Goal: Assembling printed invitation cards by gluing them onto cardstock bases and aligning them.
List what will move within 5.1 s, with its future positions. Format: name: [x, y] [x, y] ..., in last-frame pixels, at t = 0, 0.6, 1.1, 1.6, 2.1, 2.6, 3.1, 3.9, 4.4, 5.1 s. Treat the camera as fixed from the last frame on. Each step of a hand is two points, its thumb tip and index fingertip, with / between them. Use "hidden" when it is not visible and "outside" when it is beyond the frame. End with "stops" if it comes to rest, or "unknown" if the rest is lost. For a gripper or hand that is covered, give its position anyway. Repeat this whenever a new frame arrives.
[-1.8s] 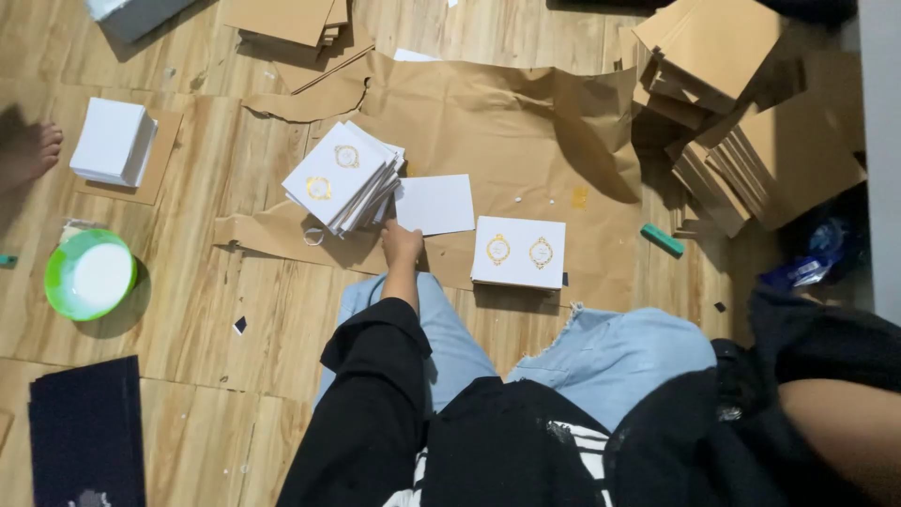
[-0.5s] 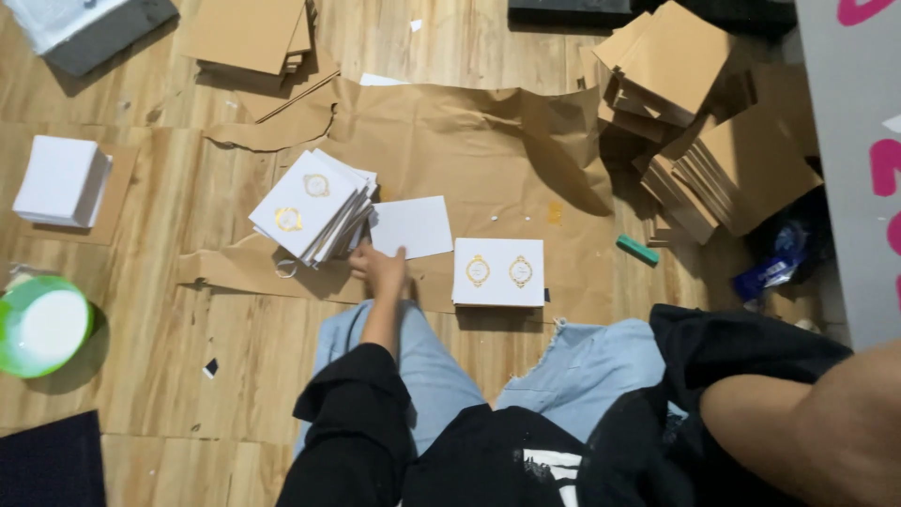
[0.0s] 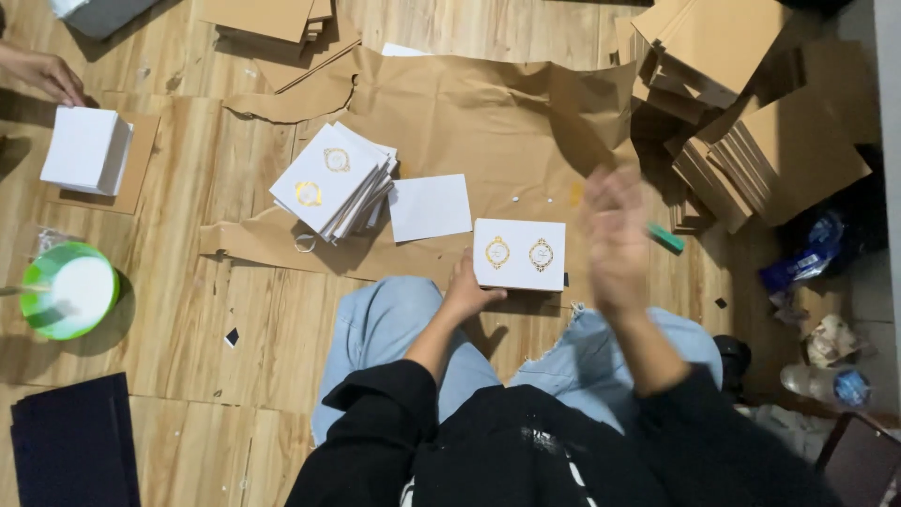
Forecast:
brown cardstock base: hidden hidden hidden hidden [808, 144] [806, 134] [785, 123] [509, 244] stops
left hand: [509, 294]/[469, 243] [487, 281]/[474, 228] [486, 279]/[465, 238] [517, 275]/[474, 214] [505, 251]/[477, 213] [457, 252]/[430, 230] [467, 248]/[451, 228] [480, 258]/[462, 240] [475, 263]/[463, 244] [475, 268]/[462, 250]
right hand: [601, 236]/[623, 239] [540, 267]/[549, 256] [539, 266]/[545, 251] [701, 188]/[716, 172] [781, 191]/[799, 175] [801, 186]/[834, 173] [826, 173]/[811, 174] [543, 271]/[558, 267] stops

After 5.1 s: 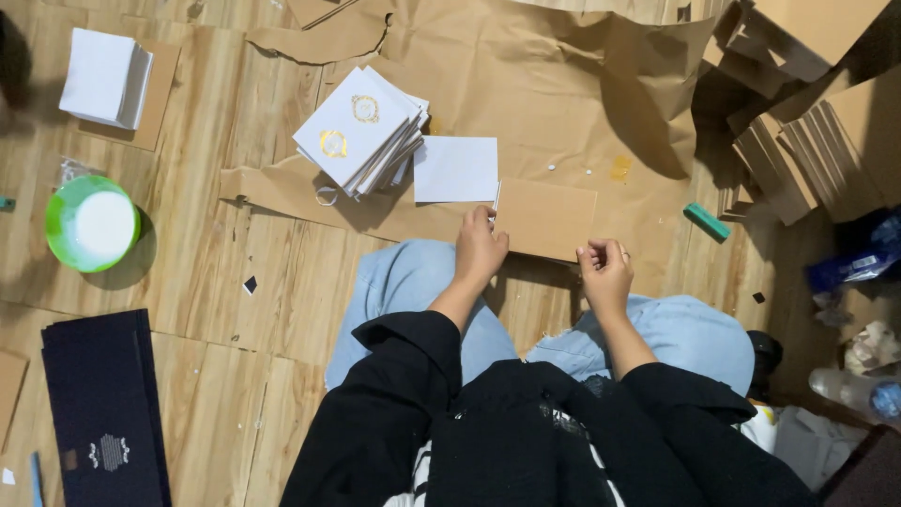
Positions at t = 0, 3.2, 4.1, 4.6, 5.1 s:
brown cardstock base: [545, 220] [559, 194] [547, 216] stops
left hand: [503, 238]/[492, 218] [482, 162]/[485, 130] [517, 222]/[496, 221] [529, 197]/[497, 189] [534, 220]/[491, 194]
right hand: [582, 251]/[592, 246] [753, 308]/[771, 310] [579, 197]/[605, 184] [573, 193]/[598, 207] [561, 207]/[597, 196]

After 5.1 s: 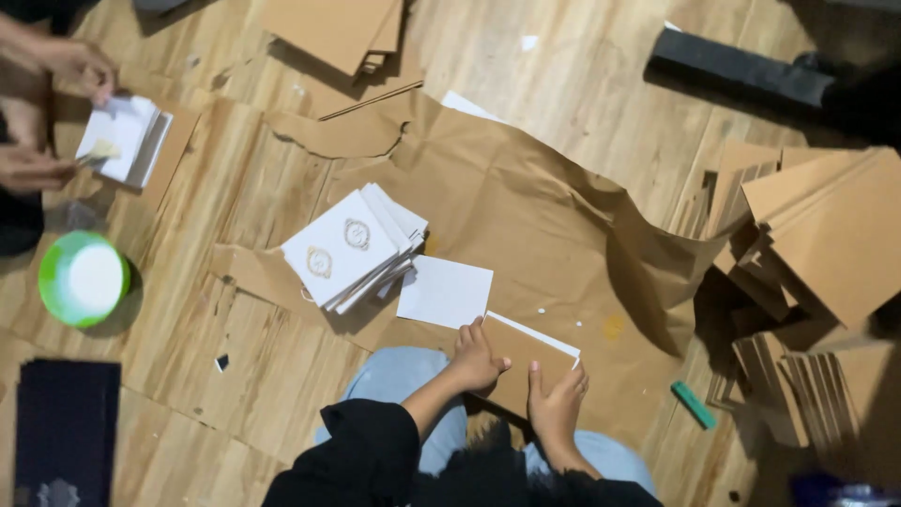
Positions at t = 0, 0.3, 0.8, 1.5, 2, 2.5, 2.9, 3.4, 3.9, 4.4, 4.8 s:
squared stack of mounted invitation cards: [524, 362] [524, 353] [520, 368] [523, 368] [521, 372] [521, 363] [517, 387] [501, 404] [501, 399] [505, 380] [500, 374]
brown cardstock base: [522, 366] [521, 360] [517, 374] [517, 381] [514, 386] [516, 376] [511, 399] [490, 432] [491, 431] [498, 398] [502, 381]
left hand: [511, 360]/[475, 318] [509, 349]/[477, 308] [498, 355]/[477, 330] [480, 380]/[478, 332] [486, 372]/[472, 325] [492, 361]/[471, 330] [495, 372]/[474, 341] [484, 428]/[468, 365] [451, 416]/[457, 344] [480, 378]/[459, 334] [420, 349]/[417, 332]
right hand: [536, 367]/[577, 357] [531, 371]/[573, 359] [550, 412]/[558, 384] [546, 398]/[574, 376] [557, 391]/[583, 369] [553, 385]/[579, 373] [527, 400]/[543, 398] [513, 436]/[553, 401] [523, 441]/[555, 388] [532, 386]/[562, 372] [564, 379]/[575, 371]

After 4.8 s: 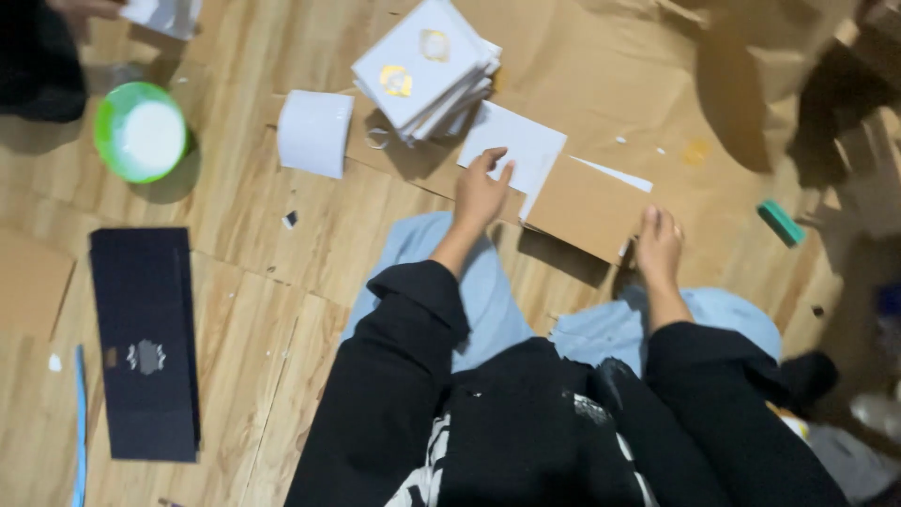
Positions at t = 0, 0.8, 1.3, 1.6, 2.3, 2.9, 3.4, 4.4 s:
white card with gold monograms: [314, 132] [314, 132] [293, 110] [463, 203] [685, 266] [663, 232] [631, 233] [602, 223]
left hand: [511, 164]/[504, 152] [344, 149]/[329, 126] [305, 125]/[295, 127] [479, 204]/[466, 202] [644, 207]/[634, 165] [570, 227]/[583, 218] [578, 202]/[570, 185] [557, 193]/[555, 168]
right hand: [652, 205]/[658, 205] [641, 220]/[649, 214] [645, 209]/[654, 204] [628, 235]/[651, 228] [760, 293]/[777, 304] [714, 249]/[714, 252] [675, 253]/[674, 252] [656, 229]/[652, 235]

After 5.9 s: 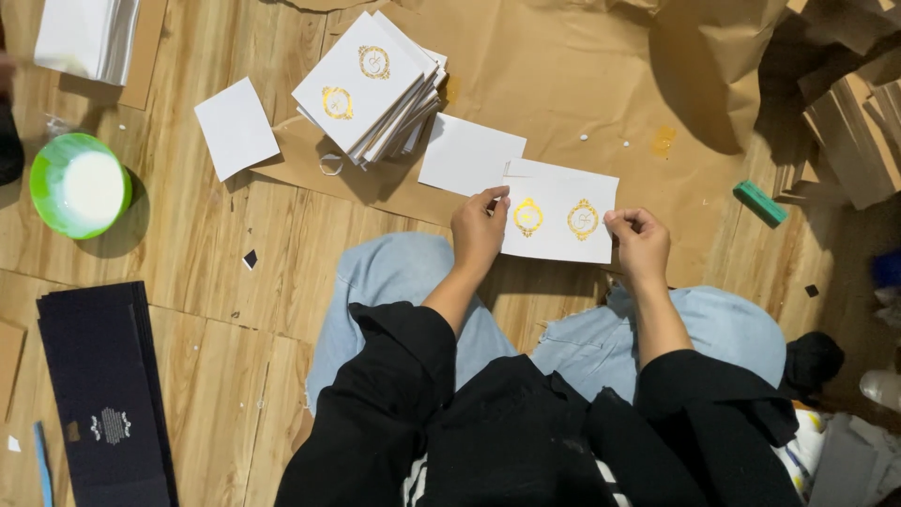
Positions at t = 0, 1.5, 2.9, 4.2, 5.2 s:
left hand: [503, 201]/[505, 192] [502, 205]/[485, 187] [495, 206]/[491, 202] [585, 241]/[583, 189] [507, 202]/[505, 188]
right hand: [607, 216]/[612, 216] [603, 218]/[640, 206] [589, 235]/[602, 223] unknown

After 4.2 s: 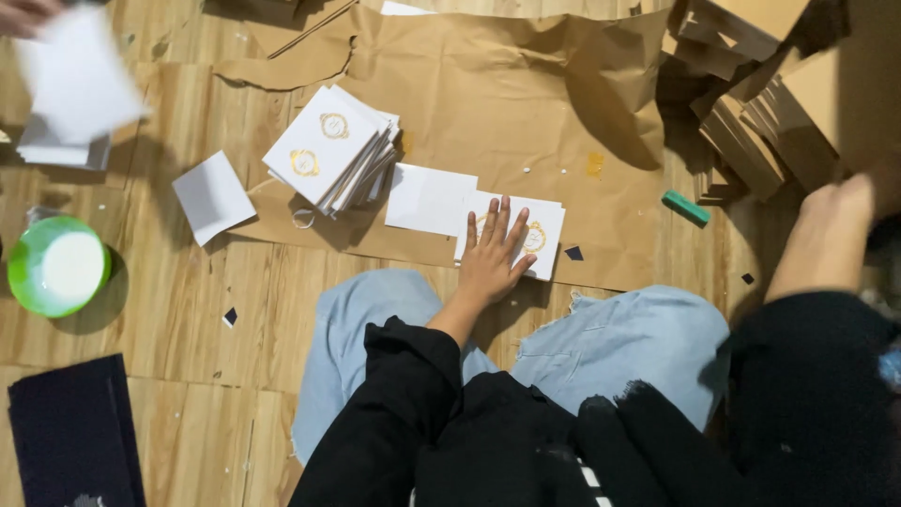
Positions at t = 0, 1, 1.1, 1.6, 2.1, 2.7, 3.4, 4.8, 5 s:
white card with gold monograms: [213, 197] [213, 197] [213, 197] [213, 197] [213, 197] [213, 197] [213, 197] [213, 195] [229, 208]
left hand: [536, 256]/[527, 210] [463, 230]/[460, 218] [463, 232]/[460, 220] [399, 213]/[381, 201] [225, 245]/[205, 229] [212, 225]/[212, 222] [220, 224]/[218, 218] [205, 230]/[198, 223] [208, 221]/[196, 224]

